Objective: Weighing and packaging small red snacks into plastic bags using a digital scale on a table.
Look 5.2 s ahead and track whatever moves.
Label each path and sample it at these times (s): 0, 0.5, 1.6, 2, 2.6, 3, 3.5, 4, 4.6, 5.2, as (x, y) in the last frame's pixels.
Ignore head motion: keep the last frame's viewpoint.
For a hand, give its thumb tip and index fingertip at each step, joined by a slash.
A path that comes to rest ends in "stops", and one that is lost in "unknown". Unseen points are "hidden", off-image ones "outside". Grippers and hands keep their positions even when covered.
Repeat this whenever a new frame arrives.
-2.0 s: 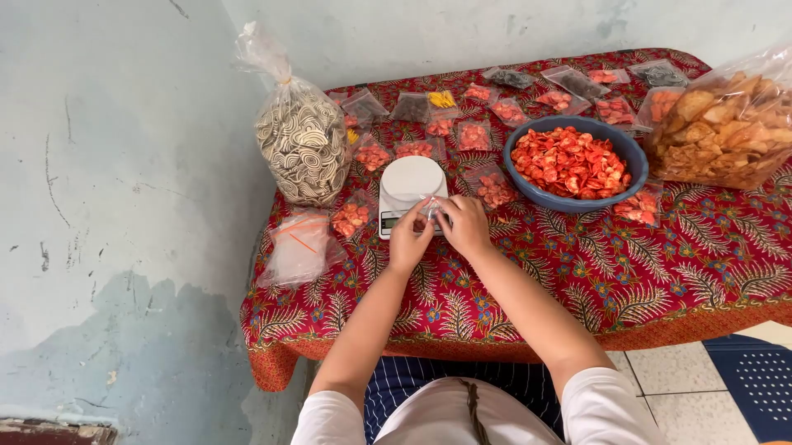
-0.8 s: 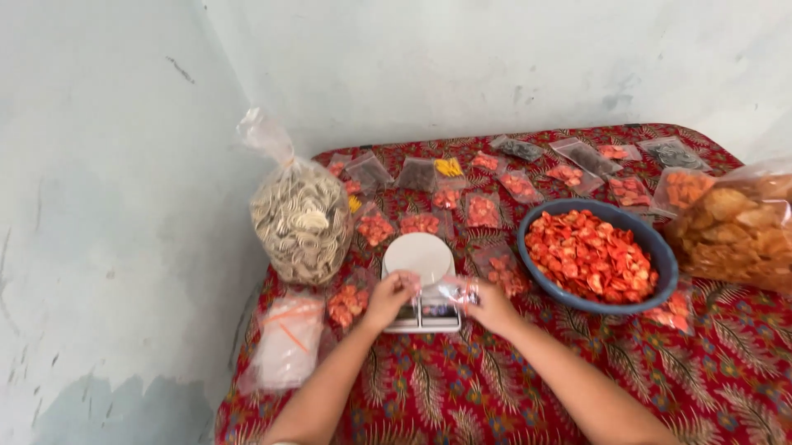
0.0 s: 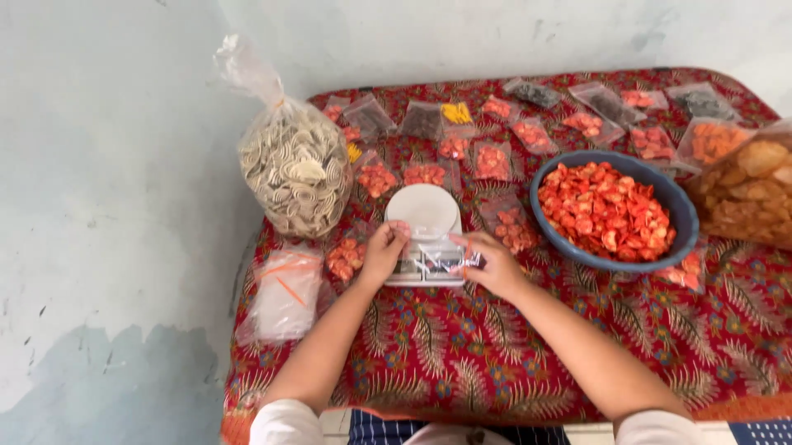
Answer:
small clear zip bag: (433, 255) (455, 257) (437, 253) (439, 254) (439, 252) (440, 252) (447, 262) stops
left hand: (407, 233)/(408, 228) (460, 286)/(462, 232) (449, 265)/(438, 231) (465, 273)/(437, 230) (456, 266)/(434, 226) (454, 267)/(435, 228) (469, 282)/(443, 234) (471, 283)/(444, 238) (473, 282)/(445, 236) (468, 274)/(449, 236)
right hand: (454, 274)/(452, 239) (455, 274)/(450, 255) (532, 225)/(532, 214) (587, 227)/(598, 216) (600, 235)/(608, 223) (602, 232)/(602, 219) (595, 233)/(601, 216) (573, 235)/(575, 225) (584, 228)/(587, 225) (575, 224)/(572, 203)

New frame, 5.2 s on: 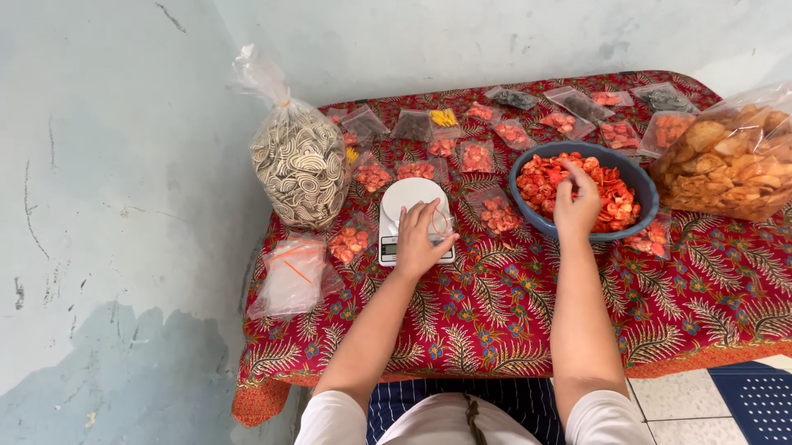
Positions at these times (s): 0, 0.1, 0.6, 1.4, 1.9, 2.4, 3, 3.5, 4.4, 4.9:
red snack chip: hidden (540, 180) (446, 223) hidden hidden hidden hidden hidden hidden hidden
red snack chip: hidden hidden hidden hidden (593, 193) (460, 214) hidden hidden hidden hidden
red snack chip: hidden hidden hidden hidden hidden hidden hidden hidden (478, 200) (438, 212)
left hand: (458, 238)/(438, 200) (456, 237)/(438, 200) (454, 240)/(443, 199) (444, 231)/(423, 192) (445, 231)/(422, 192) (456, 239)/(436, 196) (454, 237)/(432, 195) (451, 234)/(423, 192) stops
right hand: (566, 184)/(563, 162) (551, 187)/(537, 171) (453, 225)/(445, 215) (592, 196)/(601, 188) (590, 193)/(600, 192) (464, 216)/(466, 214) (539, 184)/(536, 174) (582, 191)/(586, 175) (484, 197)/(484, 189) (440, 218)/(437, 209)

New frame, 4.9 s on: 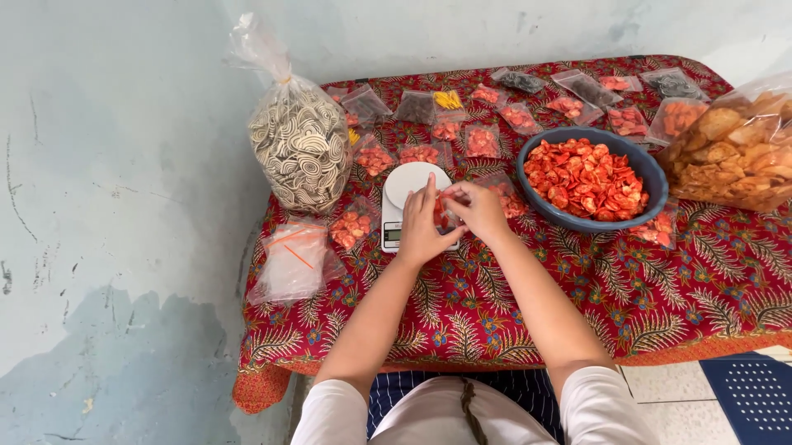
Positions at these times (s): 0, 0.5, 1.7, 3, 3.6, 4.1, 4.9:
small clear zip bag: (443, 211) (448, 218) (444, 211) (456, 211) (432, 203) (421, 199) (443, 217)
left hand: (464, 231)/(432, 174) (449, 235)/(450, 217) (475, 296)/(474, 252) (452, 214)/(449, 204) (437, 209)/(433, 200) (429, 205)/(427, 194) (444, 218)/(445, 206)
right hand: (445, 204)/(443, 195) (452, 209)/(452, 200) (453, 207)/(452, 201) (467, 201)/(465, 187) (476, 197)/(476, 181) (565, 188)/(576, 173) (565, 165)/(567, 160)

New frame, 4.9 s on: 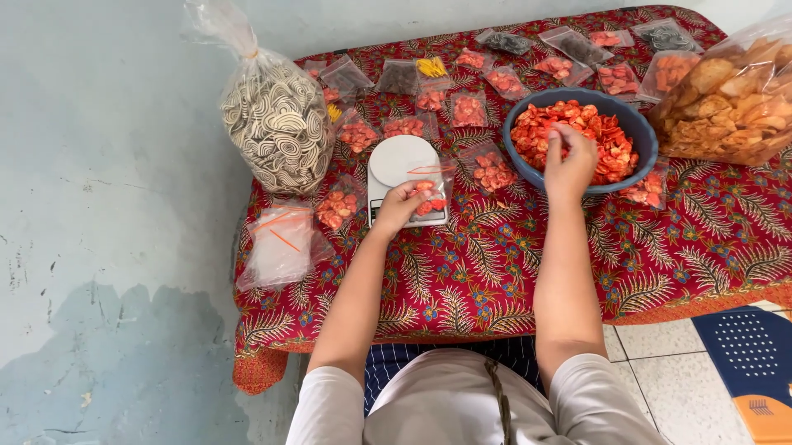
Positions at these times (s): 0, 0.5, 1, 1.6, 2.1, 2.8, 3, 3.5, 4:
small clear zip bag: (429, 192) (439, 191) (438, 192) (441, 198) (447, 204) (399, 169) (402, 169) (421, 184) (449, 206)
red snack chip: (554, 129) (463, 166) (459, 173) (441, 185) hidden hidden hidden hidden hidden
left hand: (430, 193)/(431, 181) (434, 202)/(438, 185) (436, 202)/(442, 182) (443, 208)/(448, 192) (447, 215)/(452, 199) (414, 182)/(408, 170) (415, 180)/(412, 169) (431, 193)/(428, 181) (447, 217)/(450, 197)
right hand: (553, 131)/(554, 125) (467, 163)/(466, 153) (462, 167)/(457, 158) (443, 182)/(436, 173) (452, 174)/(445, 165) (563, 165)/(576, 150) (564, 162)/(573, 150) (556, 148)/(564, 143) (485, 159)/(485, 147)

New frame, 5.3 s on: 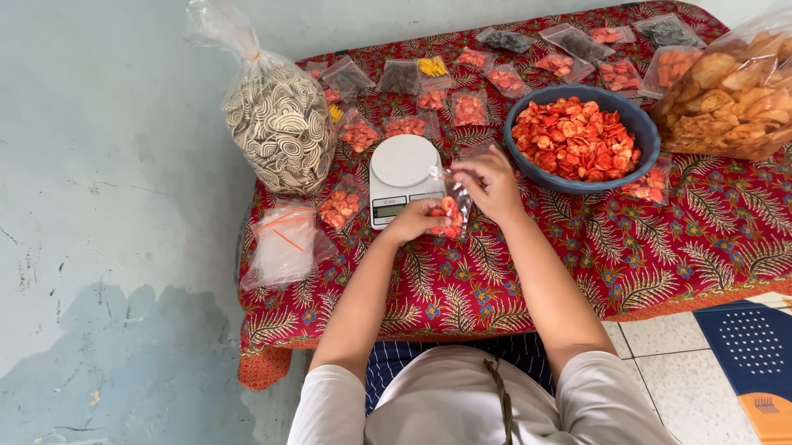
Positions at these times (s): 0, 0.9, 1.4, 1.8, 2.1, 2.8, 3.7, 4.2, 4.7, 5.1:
small clear zip bag: (450, 205) (426, 181) (454, 208) (455, 208) (448, 195) (434, 185) (450, 197) stops
red snack chip: hidden (563, 150) (487, 164) hidden hidden hidden hidden hidden hidden hidden
red snack chip: hidden hidden hidden hidden hidden hidden (538, 140) (509, 147) (465, 169) (454, 177)
left hand: (452, 222)/(454, 207) (435, 191)/(436, 180) (454, 223)/(461, 200) (454, 222)/(461, 200) (447, 207)/(450, 190) (437, 195)/(436, 178) (446, 209)/(448, 188) stops
right hand: (455, 172)/(451, 165) (561, 152)/(571, 147) (491, 164)/(488, 160) (469, 181)/(461, 178) (497, 160)/(492, 154) (556, 164)/(560, 157) (539, 142)/(536, 133) (511, 147)/(513, 135) (467, 169)/(470, 158) (458, 176)/(459, 168)

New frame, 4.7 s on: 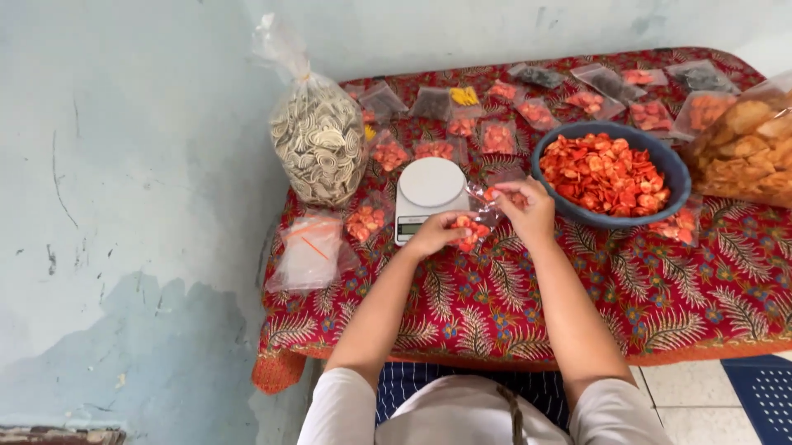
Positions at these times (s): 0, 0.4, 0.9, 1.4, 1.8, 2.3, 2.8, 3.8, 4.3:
small clear zip bag: (474, 221) (469, 219) (461, 208) (428, 188) (434, 189) (440, 192) (464, 212) (480, 237) (482, 232)
red snack chip: hidden hidden hidden hidden hidden hidden (567, 176) (479, 207) (485, 220)
left hand: (472, 234)/(477, 214) (470, 229)/(472, 210) (460, 219)/(460, 212) (443, 205)/(435, 195) (446, 202)/(441, 194) (449, 204)/(447, 199) (464, 220)/(466, 215) (485, 248)/(487, 236) (484, 238)/(487, 227)
right hand: (493, 195)/(497, 185) (483, 201)/(485, 193) (502, 191)/(502, 185) (579, 187)/(593, 180) (574, 198)/(585, 191) (575, 195)/(582, 194) (564, 175)/(570, 173) (487, 201)/(488, 196) (496, 208)/(485, 193)

